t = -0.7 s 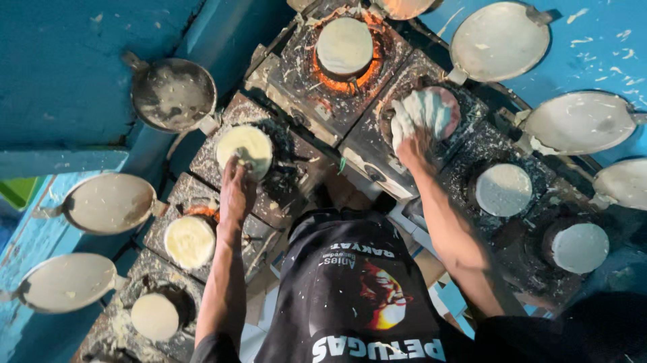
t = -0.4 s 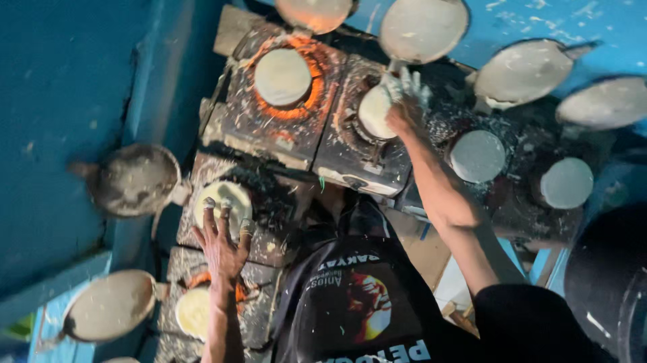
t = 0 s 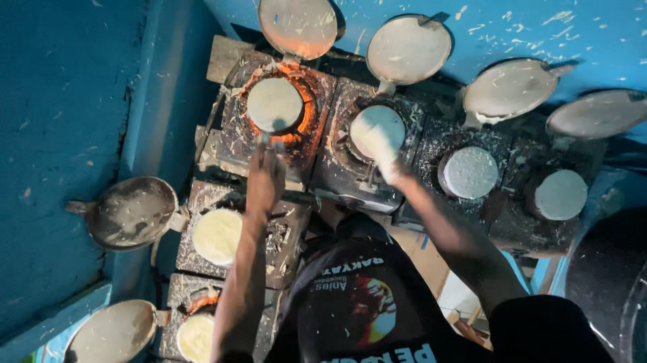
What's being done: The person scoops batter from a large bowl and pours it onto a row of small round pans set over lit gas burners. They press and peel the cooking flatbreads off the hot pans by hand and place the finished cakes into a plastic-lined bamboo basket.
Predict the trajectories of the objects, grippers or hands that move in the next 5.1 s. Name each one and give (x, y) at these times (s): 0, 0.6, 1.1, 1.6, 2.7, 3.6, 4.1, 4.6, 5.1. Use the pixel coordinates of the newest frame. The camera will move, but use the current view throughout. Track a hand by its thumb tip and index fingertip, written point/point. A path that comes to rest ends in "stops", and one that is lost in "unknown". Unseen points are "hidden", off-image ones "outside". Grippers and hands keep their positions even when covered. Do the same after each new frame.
sticky lump of white dough: (382, 149) (385, 118) (417, 117) (404, 121) (393, 164) (269, 101) (267, 94) (260, 100) (290, 147)
thin white round flatbread: (274, 104) (274, 104) (274, 104) (265, 96) (283, 59) hidden hidden hidden hidden
left hand: (280, 159)/(273, 142) (284, 135)/(273, 111) (306, 112)/(272, 99) (268, 106)/(248, 102) (266, 68)/(271, 55) (235, 257)/(226, 243) (251, 253)/(230, 235) (248, 248)/(233, 242) (247, 251)/(229, 238)
right hand: (366, 150)/(361, 142) (367, 128)/(363, 124) (422, 101)/(406, 107) (412, 89)/(395, 97) (398, 154)/(375, 152) (264, 126)/(270, 122) (261, 125)/(269, 121) (254, 111)/(264, 109) (276, 128)/(272, 141)

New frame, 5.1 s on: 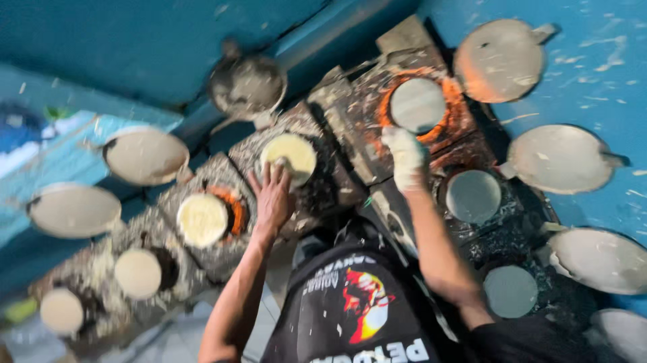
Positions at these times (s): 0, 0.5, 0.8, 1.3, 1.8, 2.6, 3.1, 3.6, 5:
sticky lump of white dough: (403, 151) (379, 165) (292, 158) (301, 141) (307, 137) (342, 107) (320, 133) (341, 207) hidden
thin pale yellow round flatbread: (288, 159) (190, 164) hidden hidden hidden hidden hidden hidden hidden
left hand: (292, 192)/(289, 171) (201, 190)/(188, 175) (207, 236)/(201, 221) (218, 251)/(208, 233) (219, 244)/(212, 227) (218, 247)/(207, 228) (227, 246)/(212, 225) (231, 247)/(215, 227) outside
right hand: (408, 129)/(394, 135) (381, 140)/(360, 145) (287, 168)/(281, 167) (294, 153)/(297, 140) (296, 138)/(305, 128) (330, 105)/(345, 100) (294, 126)/(308, 114) (357, 177)/(327, 184) outside

